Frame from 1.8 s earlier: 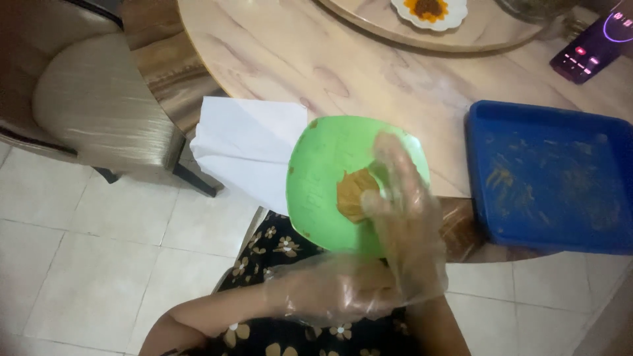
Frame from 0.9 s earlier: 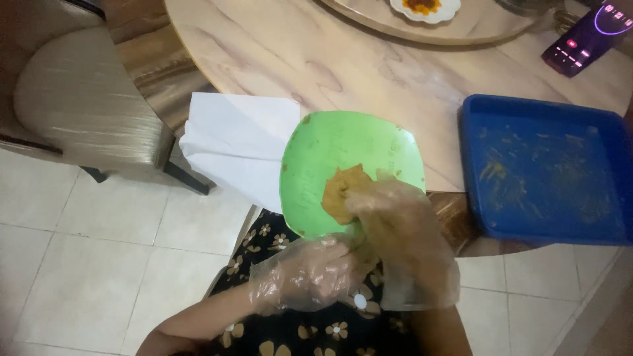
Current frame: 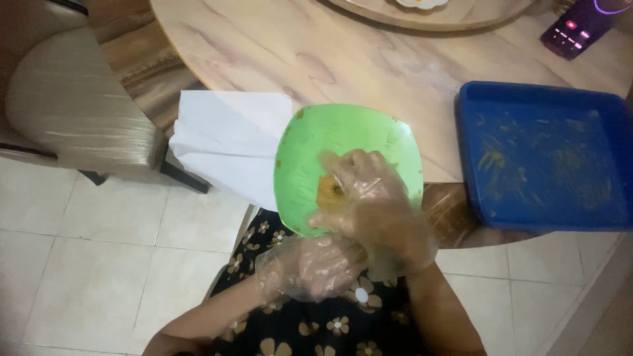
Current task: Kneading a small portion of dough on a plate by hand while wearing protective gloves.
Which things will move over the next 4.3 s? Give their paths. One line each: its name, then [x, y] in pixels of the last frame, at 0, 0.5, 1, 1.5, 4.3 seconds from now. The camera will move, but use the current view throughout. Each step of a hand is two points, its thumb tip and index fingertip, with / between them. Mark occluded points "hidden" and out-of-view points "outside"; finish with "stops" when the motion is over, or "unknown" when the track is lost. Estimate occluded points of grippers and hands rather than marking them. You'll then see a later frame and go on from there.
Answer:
brown dough lump: [337, 195] [341, 198] [357, 197] [347, 179] [349, 184]
left hand: [346, 263]/[356, 259] [334, 249]/[343, 255] [341, 276]/[332, 278] [352, 239]/[344, 232] [352, 256]/[366, 250]
right hand: [309, 225]/[316, 179] [318, 218]/[324, 185] [338, 198]/[345, 156] [333, 208]/[345, 152] [344, 198]/[345, 158]

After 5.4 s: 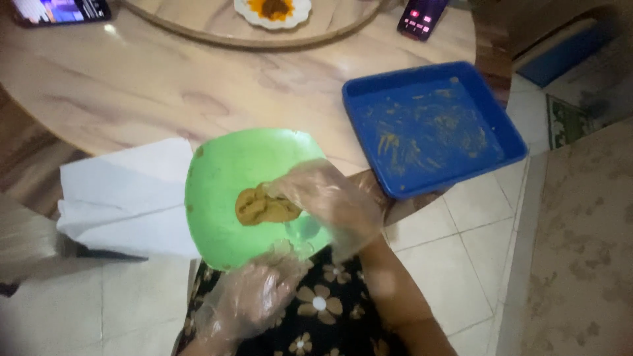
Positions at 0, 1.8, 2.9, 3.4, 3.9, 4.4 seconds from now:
left hand: [278, 280]/[306, 265] [292, 279]/[293, 264] [297, 280]/[293, 267] [291, 274]/[288, 270] [289, 271]/[287, 260] [281, 263]/[298, 249]
right hand: [290, 205]/[275, 195] [290, 172]/[287, 146] [290, 215]/[283, 158] [269, 211]/[271, 174] [268, 238]/[268, 156] [281, 208]/[291, 194]

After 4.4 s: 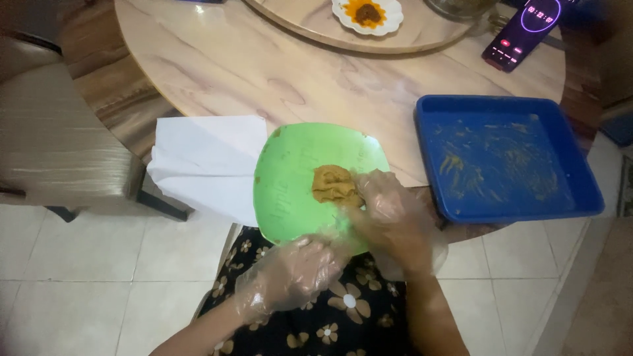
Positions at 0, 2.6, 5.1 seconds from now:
brown dough lump: [336, 186] [330, 192] [333, 202]
left hand: [330, 254]/[350, 245] [333, 253]/[343, 248] [352, 277]/[358, 274]
right hand: [344, 202]/[357, 191] [353, 239]/[313, 219] [349, 193]/[333, 177]

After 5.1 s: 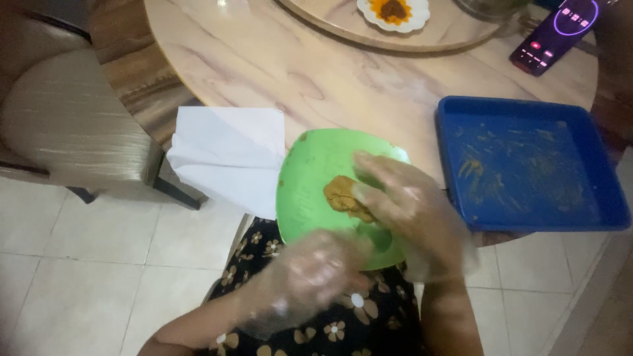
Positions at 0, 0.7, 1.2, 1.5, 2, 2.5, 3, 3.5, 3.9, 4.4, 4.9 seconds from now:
brown dough lump: [348, 197] [356, 212] [353, 204] [359, 192] [349, 190] [357, 197] [343, 197] [367, 182] [393, 178] [352, 185] [350, 185]
left hand: [361, 274]/[368, 272] [305, 190]/[316, 187] [297, 188]/[288, 176] [289, 197]/[303, 198] [314, 192]/[328, 174] [306, 198]/[330, 176] [310, 189]/[322, 194] [311, 180]/[319, 191] [308, 177]/[310, 186] [308, 184]/[320, 189] [311, 189]/[321, 189]
right hand: [365, 189]/[349, 172] [358, 192]/[334, 189] [341, 223]/[357, 178] [344, 202]/[355, 184] [359, 209]/[347, 203] [444, 165]/[445, 130] [317, 225]/[319, 178] [348, 201]/[342, 168] [388, 155]/[384, 144] [362, 199]/[357, 157] [374, 199]/[372, 193]

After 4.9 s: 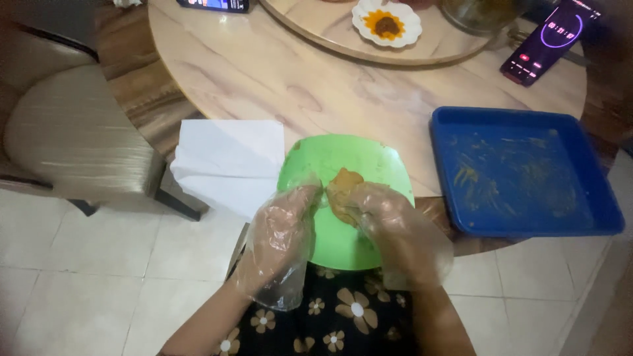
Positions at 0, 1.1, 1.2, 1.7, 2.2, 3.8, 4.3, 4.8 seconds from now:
brown dough lump: [346, 196] [346, 195] [340, 199] [336, 203] [355, 189] [350, 192] [341, 204] [362, 211]
left hand: [308, 200]/[319, 201] [305, 205]/[323, 193] [305, 203]/[318, 198] [299, 196]/[311, 196] [304, 192]/[314, 197] [330, 221]/[332, 202] [327, 219]/[308, 180] [324, 215]/[305, 173]
right hand: [370, 209]/[367, 203] [372, 181]/[355, 181] [365, 182]/[353, 184] [339, 213]/[325, 206] [352, 214]/[342, 206] [376, 220]/[364, 163] [326, 242]/[317, 193] [348, 234]/[344, 222]

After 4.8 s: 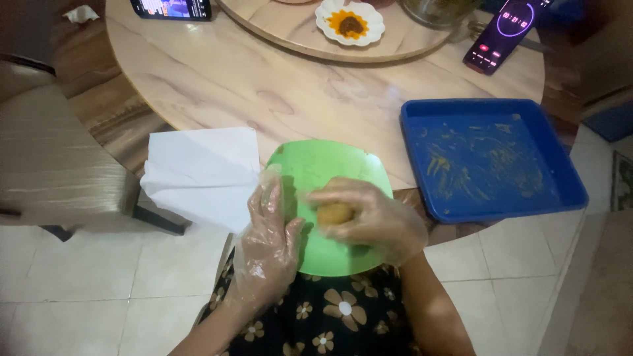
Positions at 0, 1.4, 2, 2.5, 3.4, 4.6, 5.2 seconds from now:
brown dough lump: [335, 210] [315, 203] [315, 201] [310, 205] [318, 203] [327, 201] [327, 201]
left hand: [298, 217]/[276, 176] [297, 217]/[279, 178] [300, 218]/[290, 177] [294, 222]/[281, 181] [298, 224]/[269, 182] [376, 295]/[365, 268] [443, 282]/[444, 277]
right hand: [323, 233]/[318, 221] [348, 203]/[320, 188] [338, 202]/[330, 188] [287, 231]/[291, 208] [309, 212]/[292, 196] [453, 186]/[395, 130] [373, 146]/[385, 123]

